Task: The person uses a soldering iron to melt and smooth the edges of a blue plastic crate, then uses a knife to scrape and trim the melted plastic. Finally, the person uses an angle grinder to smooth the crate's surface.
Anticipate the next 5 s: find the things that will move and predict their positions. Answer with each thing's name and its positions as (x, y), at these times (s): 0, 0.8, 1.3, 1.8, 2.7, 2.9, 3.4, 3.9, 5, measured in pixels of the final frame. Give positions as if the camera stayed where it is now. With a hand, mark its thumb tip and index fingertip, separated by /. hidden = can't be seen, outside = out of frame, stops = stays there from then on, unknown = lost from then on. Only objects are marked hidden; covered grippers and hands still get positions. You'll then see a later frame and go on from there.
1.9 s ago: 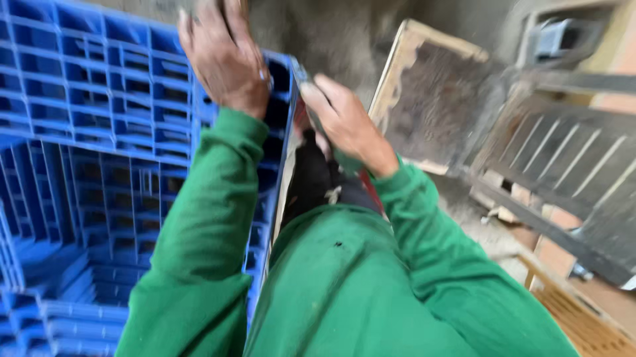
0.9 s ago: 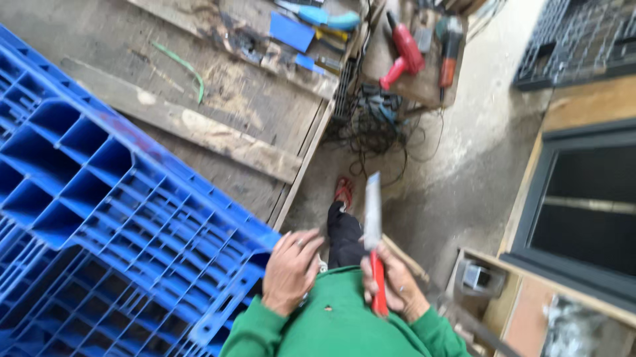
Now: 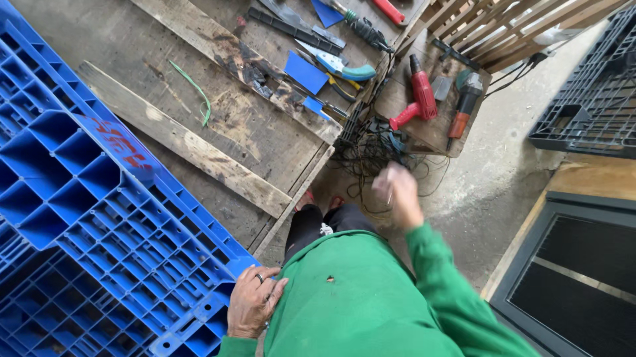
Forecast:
angle grinder with green disc: (465, 103) (465, 103) (465, 103) (465, 103) (465, 103) (468, 106) (490, 139) (433, 220) (339, 223)
left hand: (286, 281)/(279, 277) (392, 153)/(418, 158) outside outside (472, 144)/(469, 149) (447, 156)/(435, 146) (388, 198)/(377, 194) (381, 270)/(368, 251) (390, 289)/(379, 273)
right hand: (390, 171)/(388, 165) (410, 163)/(396, 154) (366, 95)/(359, 85) (361, 37)/(356, 29) (468, 136)/(469, 134) (459, 112)/(470, 109) (482, 138)/(475, 146) (432, 239)/(422, 232) (352, 261)/(348, 254)

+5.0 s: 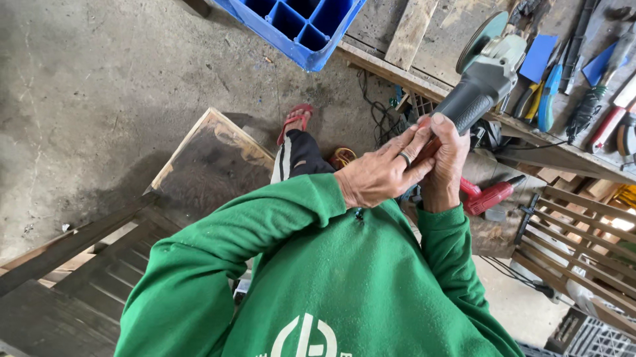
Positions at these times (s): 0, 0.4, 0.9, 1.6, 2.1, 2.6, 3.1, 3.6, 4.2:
angle grinder with green disc: (467, 99) (442, 117) (324, 111) (289, 90) (320, 101) (299, 97) (318, 103) (312, 100) (283, 84)
left hand: (408, 177)/(432, 157) (408, 181)/(387, 130) (344, 129)/(345, 118) (308, 106)/(311, 102) (339, 116)/(344, 111) (320, 110)/(323, 106) (338, 117)/(342, 112) (332, 115)/(334, 108) (306, 100)/(309, 97)
right hand: (441, 121)/(434, 119) (409, 142)/(430, 122) (313, 156)/(350, 115) (277, 128)/(317, 92) (305, 141)/(343, 106) (291, 136)/(328, 100) (307, 139)/(344, 103) (300, 137)/(338, 101) (277, 123)/(313, 85)

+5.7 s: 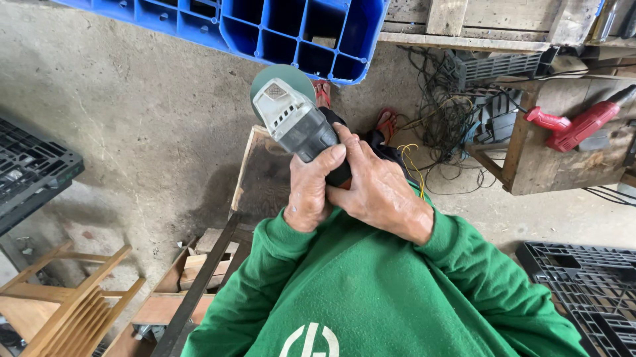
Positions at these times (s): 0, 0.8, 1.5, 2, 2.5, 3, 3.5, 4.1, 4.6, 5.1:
angle grinder with green disc: (303, 132) (374, 137) (489, 110) (437, 153) (400, 147) (424, 147) (543, 128) (533, 123) (414, 119) (382, 116)
left hand: (337, 150)/(340, 131) (412, 158)/(410, 143) (525, 137)/(507, 110) (466, 182)/(453, 152) (426, 166)/(413, 135) (453, 176)/(444, 147) (519, 227)/(500, 147) (487, 205)/(464, 148) (434, 143)/(430, 131) (393, 146)/(394, 133)
right hand: (327, 189)/(342, 121) (390, 191)/(411, 127) (468, 158)/(503, 104) (436, 195)/(459, 144) (403, 179)/(415, 127) (425, 186)/(438, 140) (515, 174)/(531, 131) (502, 163)/(520, 122) (396, 156)/(421, 121) (363, 152)/(397, 124)

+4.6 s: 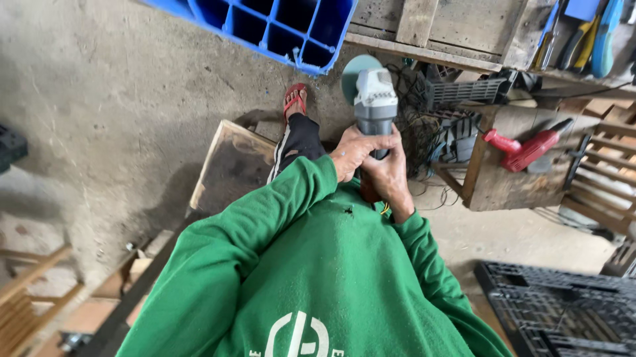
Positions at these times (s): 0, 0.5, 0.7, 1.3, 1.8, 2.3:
angle grinder with green disc: (376, 115) (347, 112) (350, 107) (339, 136) (335, 118) (341, 114)
left hand: (392, 138)/(391, 129) (355, 141)/(357, 131) (356, 134)/(359, 125) (355, 159)/(356, 147) (359, 140)/(360, 128) (365, 132)/(365, 117)
right hand: (356, 149)/(382, 118) (326, 144)/(360, 121) (328, 134)/(363, 112) (338, 170)/(358, 131) (350, 154)/(356, 106) (359, 147)/(360, 100)

